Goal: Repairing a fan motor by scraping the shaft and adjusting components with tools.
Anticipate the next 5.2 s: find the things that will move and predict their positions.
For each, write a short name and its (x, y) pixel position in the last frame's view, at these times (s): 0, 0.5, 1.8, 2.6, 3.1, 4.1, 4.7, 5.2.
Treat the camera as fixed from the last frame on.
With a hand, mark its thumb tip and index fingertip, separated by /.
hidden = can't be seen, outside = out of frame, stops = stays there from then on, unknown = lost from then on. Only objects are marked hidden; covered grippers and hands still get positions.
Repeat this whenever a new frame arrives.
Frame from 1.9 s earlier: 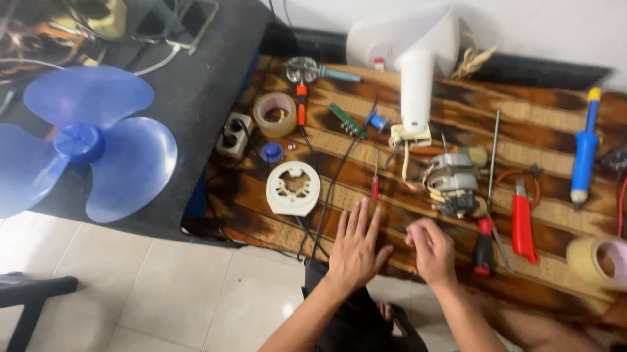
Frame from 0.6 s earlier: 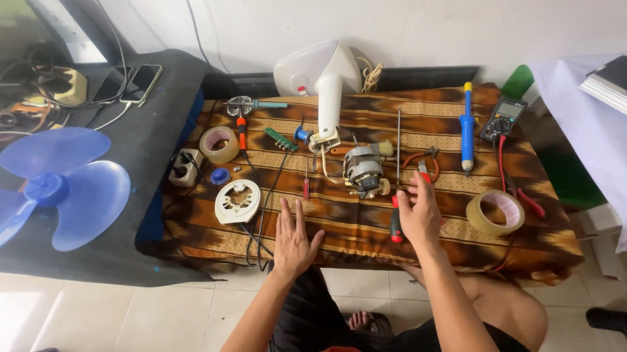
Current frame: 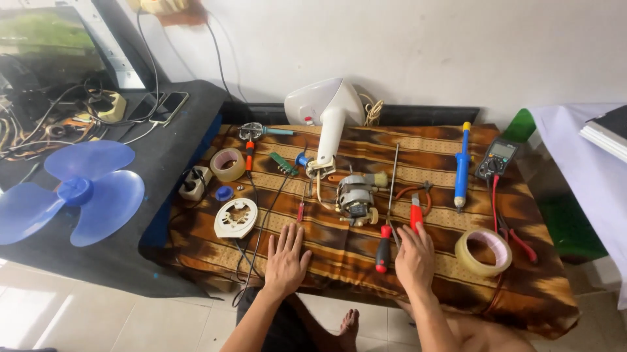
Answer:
grey metal fan motor: (356, 198) (356, 198) (362, 189) (364, 203) (355, 192) (357, 205) (370, 198) (388, 187)
small metal oscillation link arm: (311, 188) (311, 188) (311, 188) (311, 188) (311, 188) (311, 188) (313, 176) (319, 173)
left hand: (311, 251)/(301, 227) (312, 249)/(297, 221) (306, 226)/(308, 217) (299, 222)/(304, 218) (299, 222)/(305, 218) (295, 214)/(297, 207) (316, 177)/(319, 180) (318, 169)/(319, 176)
right hand: (403, 242)/(399, 229) (393, 238)/(399, 221) (350, 194)/(377, 183) (373, 200)/(354, 197) (349, 195)/(357, 185) (360, 210)/(343, 204) (364, 208)/(376, 194) (372, 198)/(403, 183)

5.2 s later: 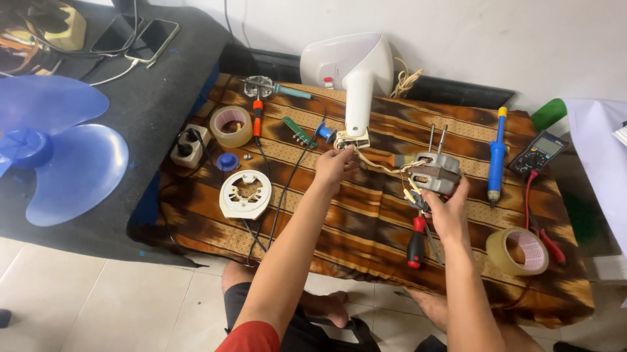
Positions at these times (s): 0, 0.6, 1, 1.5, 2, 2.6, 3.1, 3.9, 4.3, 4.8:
grey metal fan motor: (434, 176) (434, 160) (433, 168) (371, 203) (355, 204) (359, 204) (356, 201) (358, 193) stops
small metal oscillation link arm: (350, 150) (356, 147) (363, 132) (345, 149) (325, 167) (325, 167) (325, 168) (342, 151) (347, 147) (348, 147)
left hand: (351, 145)/(347, 153) (350, 140)/(353, 153) (358, 135)/(367, 138) (342, 148)/(347, 149) (328, 193)/(328, 188) (355, 209)/(327, 205) (354, 207)/(326, 203) (344, 185)/(324, 194) (343, 179)/(322, 187) (345, 180)/(324, 189)
right hand: (421, 190)/(455, 174) (425, 176)/(460, 151) (422, 186)/(456, 155) (380, 229)/(381, 178) (379, 217)/(360, 182) (330, 160)/(321, 159) (333, 164)/(329, 163) (349, 150)/(346, 147) (353, 145)/(350, 143) (353, 146)/(351, 144)

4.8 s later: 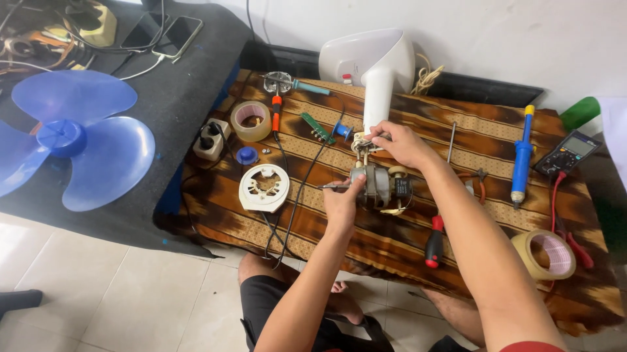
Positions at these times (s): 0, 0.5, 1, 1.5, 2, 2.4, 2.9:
grey metal fan motor: (378, 187) (377, 177) (371, 174) (370, 178) stops
left hand: (365, 175)/(342, 184) (364, 161)/(342, 171) (361, 162)/(337, 166) (358, 169)/(339, 166) (364, 177)/(348, 166) (363, 186)/(344, 166) (310, 201)/(315, 186)
right hand: (374, 142)/(371, 140) (373, 145)/(371, 143) (379, 147)/(374, 142) (464, 231)/(460, 229) (475, 221)/(486, 209) (458, 238)/(470, 214) (459, 227)/(472, 213)

